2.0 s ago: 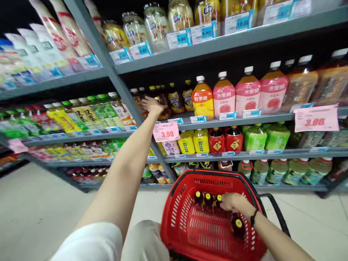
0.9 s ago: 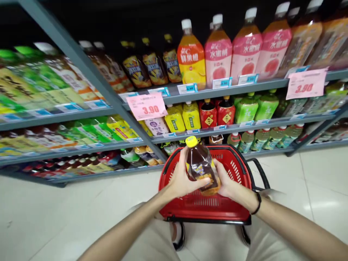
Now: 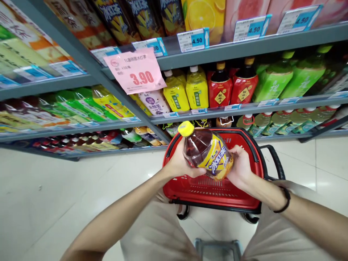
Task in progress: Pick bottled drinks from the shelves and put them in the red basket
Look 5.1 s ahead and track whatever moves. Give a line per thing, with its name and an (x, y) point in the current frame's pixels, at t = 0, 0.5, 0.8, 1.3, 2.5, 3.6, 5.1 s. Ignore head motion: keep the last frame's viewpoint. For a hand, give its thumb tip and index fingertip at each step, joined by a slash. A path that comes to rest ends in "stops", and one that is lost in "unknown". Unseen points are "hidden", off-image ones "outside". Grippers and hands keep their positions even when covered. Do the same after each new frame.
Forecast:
iced black tea bottle with yellow cap: (208, 152) (208, 161) (207, 161) (207, 161) (208, 163) stops
left hand: (206, 174)/(202, 135) (204, 181)/(212, 140) (204, 180)/(211, 140) (203, 176)/(208, 140) (205, 185)/(212, 142) (207, 188)/(216, 145) (206, 188)/(215, 144)
right hand: (227, 150)/(223, 150) (220, 158)/(207, 157) (218, 157)/(208, 157) (218, 158)/(206, 158) (220, 157)/(208, 158) stops

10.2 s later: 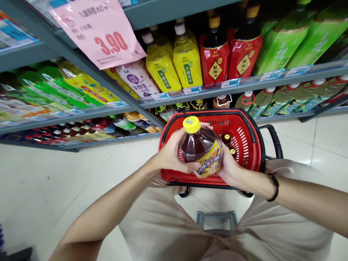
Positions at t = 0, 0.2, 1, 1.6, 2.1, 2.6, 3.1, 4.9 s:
iced black tea bottle with yellow cap: (201, 149) (202, 149) (202, 150) (202, 147) (190, 131) (191, 129) (208, 151) (218, 155)
left hand: (201, 172)/(210, 128) (200, 172)/(210, 129) (200, 172)/(211, 131) (199, 164)/(206, 125) (177, 110)/(187, 115) (179, 109)/(189, 113) (215, 147)/(208, 143) (220, 164)/(217, 165)
right hand: (213, 142)/(205, 146) (213, 142)/(205, 145) (214, 142)/(206, 147) (214, 142)/(208, 148) (201, 137)/(200, 148) (205, 142)/(206, 140) (224, 151)/(227, 139) (228, 141)/(232, 145)

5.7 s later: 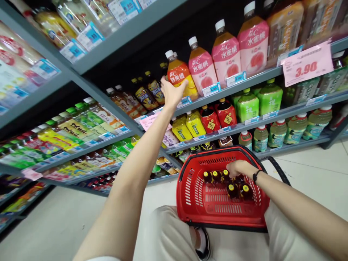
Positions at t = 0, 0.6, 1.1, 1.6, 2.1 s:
orange juice bottle with white cap: (181, 78) (165, 68) (204, 158) (205, 161) (212, 159)
left hand: (185, 83)/(171, 75) (179, 74)/(148, 68) (208, 158)/(201, 153) (204, 171)/(192, 146) (211, 172)/(197, 146)
right hand: (236, 177)/(234, 177) (230, 178)/(231, 175) (215, 149)/(204, 160) (219, 152)/(203, 158) (223, 156)/(214, 158)

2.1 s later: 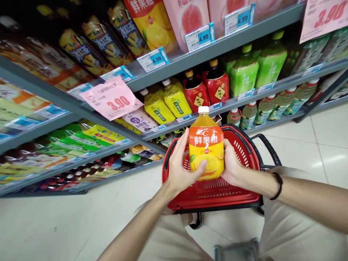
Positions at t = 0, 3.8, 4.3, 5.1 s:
orange juice bottle with white cap: (206, 146) (216, 160) (216, 160) (214, 155)
left hand: (205, 162)/(184, 131) (213, 168)/(231, 174) (211, 169)/(229, 175) (207, 167)/(225, 172)

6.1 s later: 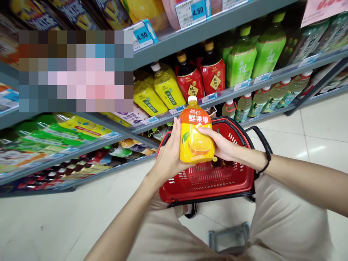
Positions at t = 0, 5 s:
orange juice bottle with white cap: (196, 133) (208, 141)
left hand: (199, 160)/(177, 120) (206, 183)/(217, 166)

